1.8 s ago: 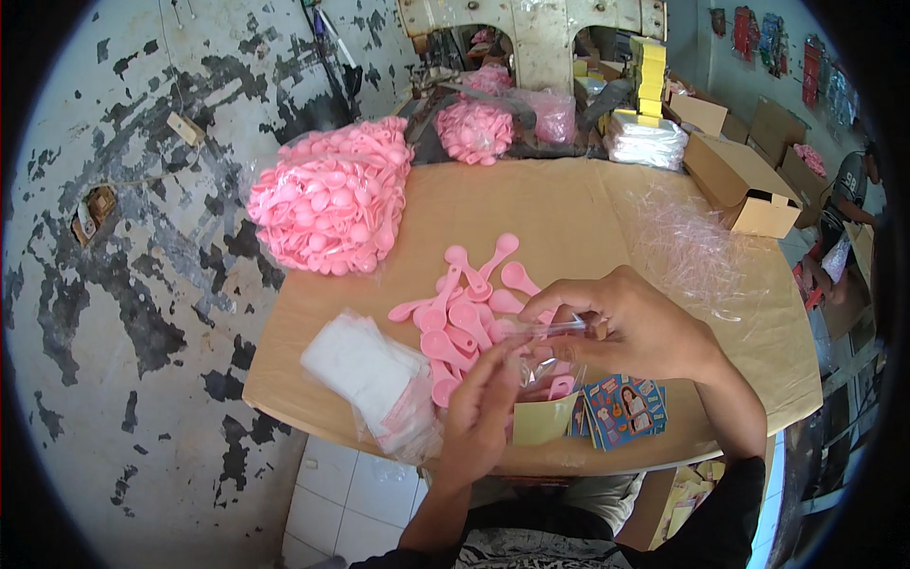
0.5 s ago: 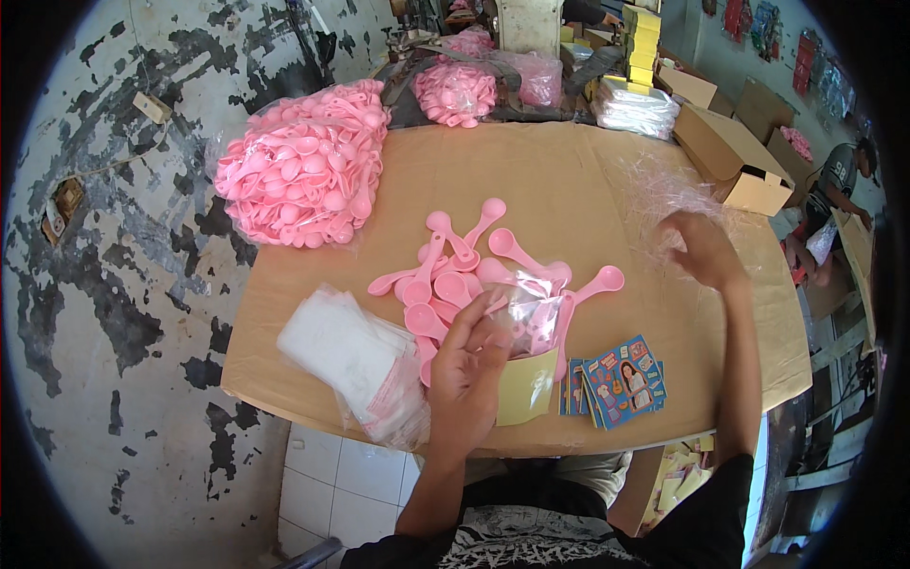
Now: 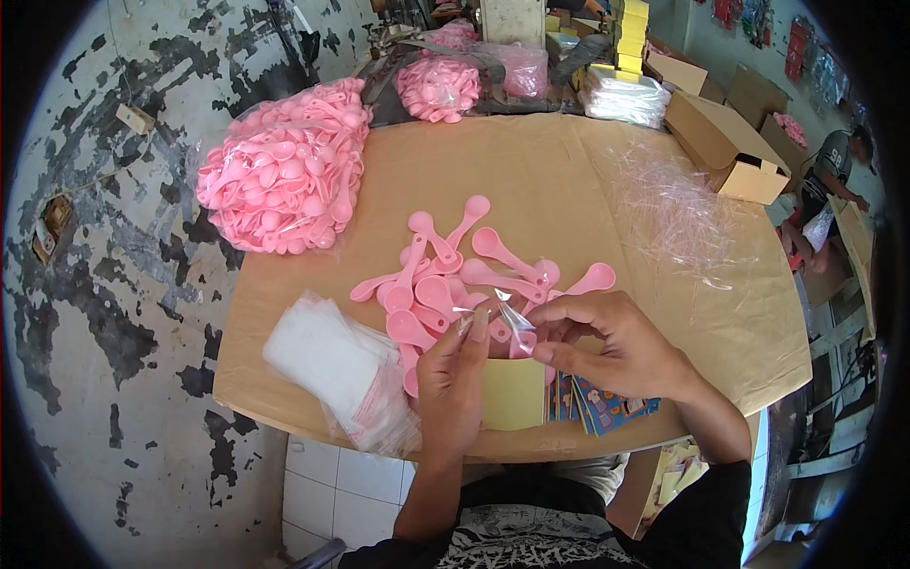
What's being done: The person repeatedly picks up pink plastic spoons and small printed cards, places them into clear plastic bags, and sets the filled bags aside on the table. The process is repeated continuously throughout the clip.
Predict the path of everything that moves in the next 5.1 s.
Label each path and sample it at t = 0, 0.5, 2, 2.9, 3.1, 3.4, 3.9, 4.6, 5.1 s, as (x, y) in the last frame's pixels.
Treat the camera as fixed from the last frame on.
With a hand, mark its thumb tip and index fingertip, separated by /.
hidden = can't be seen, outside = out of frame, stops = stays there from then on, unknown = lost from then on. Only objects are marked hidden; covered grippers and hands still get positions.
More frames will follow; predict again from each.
clear packet with card and pink spoon: (513, 370) (519, 374) (731, 430) hidden hidden hidden hidden hidden hidden
clear plastic bag: hidden hidden hidden (339, 365) (340, 365) (342, 363) (359, 365) (462, 342) (449, 341)
blue printed card with yellow back: (617, 405) (617, 405) (617, 405) (617, 405) (617, 405) (617, 405) (617, 405) (606, 341) (605, 307)
left hand: (485, 322)/(505, 298) (483, 329)/(512, 305) (492, 403)/(485, 364) (381, 429)/(373, 409) (369, 421)/(354, 399) (370, 415)/(363, 400) (376, 416)/(388, 364) (508, 322)/(493, 291) (500, 315)/(485, 289)
right hand: (546, 346)/(530, 327) (550, 342)/(532, 325) (764, 408)/(763, 376) (369, 360)/(377, 335) (373, 349)/(379, 337) (391, 332)/(388, 328) (441, 371)/(428, 366) (602, 351)/(597, 329) (596, 313)/(584, 303)

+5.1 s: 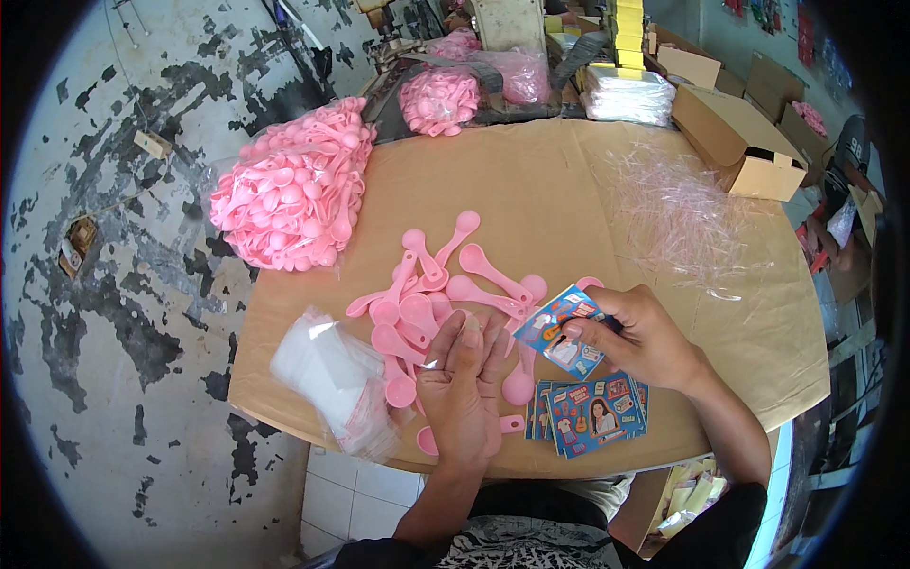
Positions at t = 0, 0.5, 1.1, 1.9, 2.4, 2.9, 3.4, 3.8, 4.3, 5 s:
clear plastic bag: (419, 358) (432, 348) (439, 349) (523, 366) (326, 406) (348, 393) (498, 320) (504, 368) (487, 383) (497, 391)
blue printed card with yellow back: (567, 330) (555, 328) (556, 332) (507, 367) (284, 413) (309, 405) (447, 342) (465, 385) (479, 418) (488, 421)
pink plastic spoon: (466, 432) (466, 432) (466, 432) (466, 432) (465, 434) (490, 356) (527, 335) (503, 383) (494, 379) (510, 381)
left hand: (468, 335)/(461, 307) (486, 337)/(479, 313) (470, 341)/(462, 315) (463, 359)/(497, 306) (351, 422)/(306, 375) (394, 403)/(334, 353) (419, 411)/(429, 309) (548, 380)/(498, 307) (442, 353)/(460, 316) (472, 351)/(475, 318)
right hand: (568, 333)/(558, 322) (565, 339)/(559, 322) (570, 336)/(562, 323) (540, 371)/(537, 360) (484, 431)/(481, 407) (506, 363)/(495, 350) (545, 344)/(543, 323) (509, 341)/(518, 319) (488, 329)/(469, 289) (497, 330)/(507, 307)

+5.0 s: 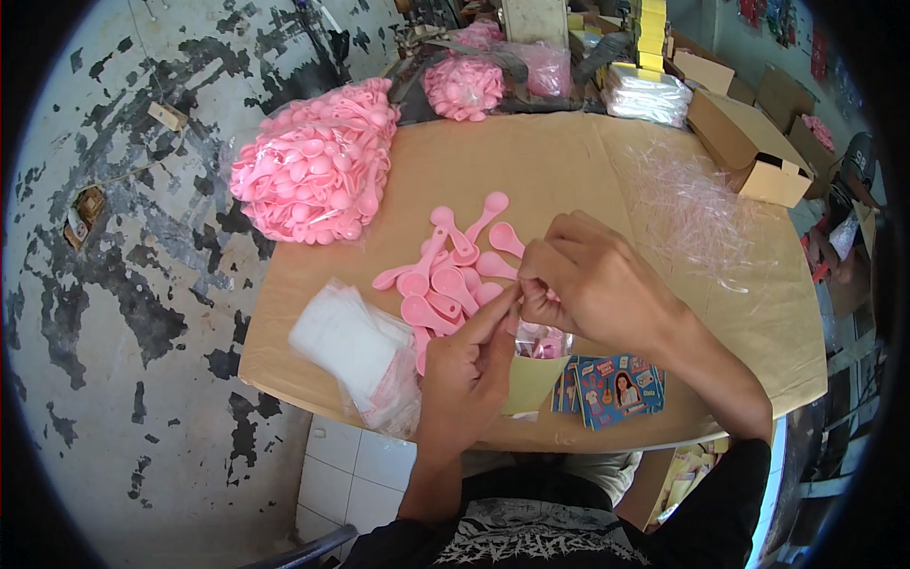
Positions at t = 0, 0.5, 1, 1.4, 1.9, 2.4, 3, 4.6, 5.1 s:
clear plastic bag: (536, 358) (515, 328) (527, 340) (531, 346) (550, 365) (550, 378) (549, 372) hidden hidden
blue printed card with yellow back: (532, 384) (519, 350) (523, 373) (528, 366) (549, 375) (550, 382) (549, 377) hidden hidden
pink plastic spoon: (546, 350) (515, 304) (534, 332) (537, 330) (552, 332) (557, 339) (551, 337) hidden hidden
clear plastic bag: hidden hidden hidden hidden hidden hidden hidden (358, 355) (439, 393)
left hand: (508, 322)/(510, 291) (471, 298)/(476, 266) (494, 296)/(511, 276) (502, 303)/(525, 288) (520, 336)/(534, 311) (519, 347)/(539, 333) (533, 362)/(517, 353) (389, 398)/(379, 387) (413, 385)/(446, 339)
right hand: (536, 300)/(548, 277) (733, 230)/(724, 212) (555, 328)/(539, 304) (558, 335)/(544, 321) (578, 329)/(556, 313) (601, 343)/(574, 346) (609, 337)/(591, 347) (388, 342)/(400, 328) (504, 387)/(493, 369)

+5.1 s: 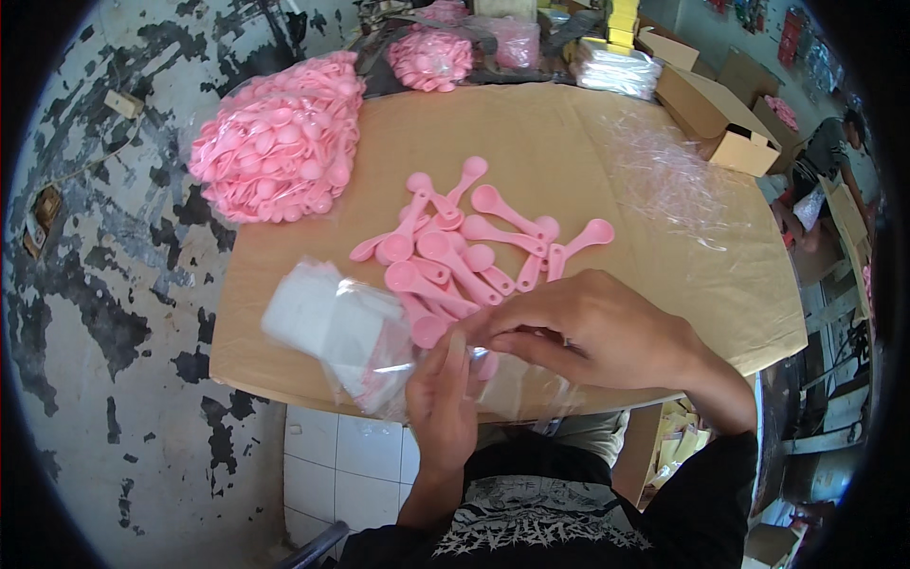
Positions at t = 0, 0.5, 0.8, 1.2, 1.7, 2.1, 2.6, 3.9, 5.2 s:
clear plastic bag: (448, 363) (483, 325) (480, 307) (489, 310) (554, 310) (548, 391) (418, 352) (554, 337) (516, 336)
blue printed card with yellow back: hidden (609, 314) (611, 276) (586, 297) (560, 314) (514, 407) (384, 364) (558, 373) (525, 370)
pink plastic spoon: hidden (555, 288) (555, 288) (555, 288) (555, 288) (555, 288) (554, 298) (571, 328) (528, 332)
left hand: (420, 355)/(443, 305) (514, 302)/(513, 271) (514, 297)/(507, 275) (518, 297)/(504, 278) (592, 326)/(579, 288) (592, 388)/(586, 324) (472, 359)/(422, 294) (551, 337)/(553, 301) (483, 291)/(502, 273)
right hand: (519, 347)/(505, 330) (628, 315)/(626, 293) (623, 286)/(625, 285) (600, 308)/(601, 304) (586, 315)/(580, 308) (572, 359)/(592, 359) (574, 278)/(553, 268) (556, 276)/(551, 246) (660, 214)/(674, 198)

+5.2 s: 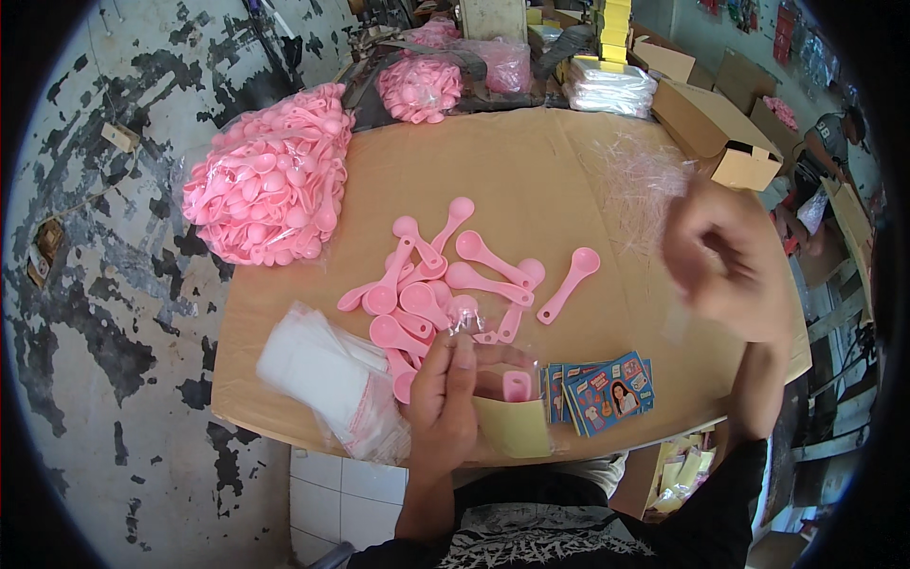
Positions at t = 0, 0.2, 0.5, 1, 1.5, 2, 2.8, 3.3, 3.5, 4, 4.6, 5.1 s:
clear plastic bag: (505, 391) (505, 379) (498, 367) (530, 382) (546, 397) (538, 405) (662, 439) hidden hidden hidden hidden hidden
blue printed card with yellow back: (512, 427) (506, 418) (502, 412) (531, 405) (546, 405) (535, 411) (646, 450) hidden hidden hidden hidden hidden
pink plastic spoon: (516, 391) (520, 380) (513, 369) (540, 363) (560, 366) (561, 371) (687, 422) hidden hidden hidden hidden hidden
clear plastic bag: hidden hidden hidden hidden hidden hidden hidden (325, 379) (325, 379) (333, 375) (393, 400) (466, 377)
blue printed card with yellow back: (609, 394) (609, 394) (609, 394) (609, 394) (609, 394) (609, 394) (609, 394) hidden hidden hidden hidden (622, 381)
left hand: (472, 347)/(494, 325) (476, 338)/(500, 314) (473, 344)/(500, 324) (504, 333)/(531, 321) (520, 370)/(541, 354) (510, 373)/(542, 361) (515, 437)/(529, 383) (369, 413)/(351, 389) (373, 413)/(356, 389) (366, 412)/(353, 390) (412, 383)/(438, 340) (503, 349)/(512, 326)
right hand: (663, 271)/(680, 252) (722, 251)/(717, 236) (678, 248)/(659, 220) (559, 359)/(543, 340) (594, 360)/(576, 363) (601, 374)/(576, 384) (673, 450)/(681, 415) (515, 421)/(503, 400) (360, 365)/(363, 332) (373, 340)/(389, 337) (547, 406)/(528, 361) (614, 372)/(616, 347)

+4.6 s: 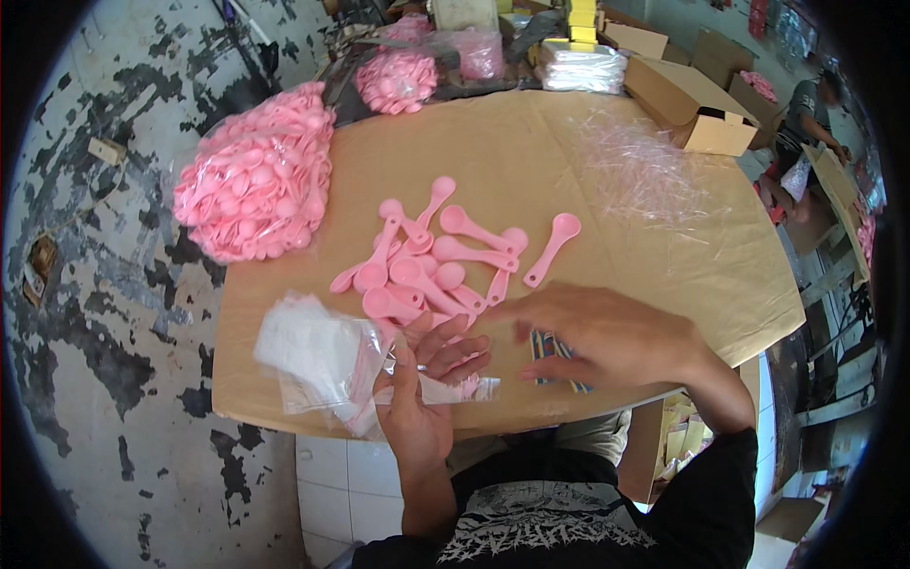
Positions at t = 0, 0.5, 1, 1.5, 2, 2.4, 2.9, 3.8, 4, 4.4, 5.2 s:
clear plastic bag: (384, 373) (451, 344) (450, 345) (445, 339) (463, 345) (468, 352) (471, 371) (464, 343) (463, 338) (499, 341) (508, 300)
blue printed card with yellow back: hidden (606, 341) (582, 321) (577, 310) (544, 339) (522, 338) (517, 359) (431, 357) (432, 348) (472, 352) hidden
pink plastic spoon: (552, 249) (552, 249) (552, 249) (552, 249) (552, 249) (552, 249) (552, 249) (564, 256) (633, 251) (558, 333) (510, 320)
left hand: (400, 355)/(423, 315) (484, 316)/(492, 295) (485, 318)/(488, 299) (484, 315)/(487, 288) (509, 324)/(512, 297) (525, 329)/(529, 299) (537, 340)/(513, 295) (480, 350)/(439, 291) (470, 341)/(434, 284) (493, 349)/(474, 299) (542, 318)/(508, 272)
right hand: (531, 364)/(508, 322) (598, 333)/(598, 310) (580, 311)/(570, 297) (579, 302)/(569, 288) (558, 345)/(542, 319) (554, 341)/(540, 327) (544, 345)/(532, 336) (587, 259)/(581, 246) (620, 266)/(614, 257) (574, 346)/(570, 314) (496, 260)/(509, 244)

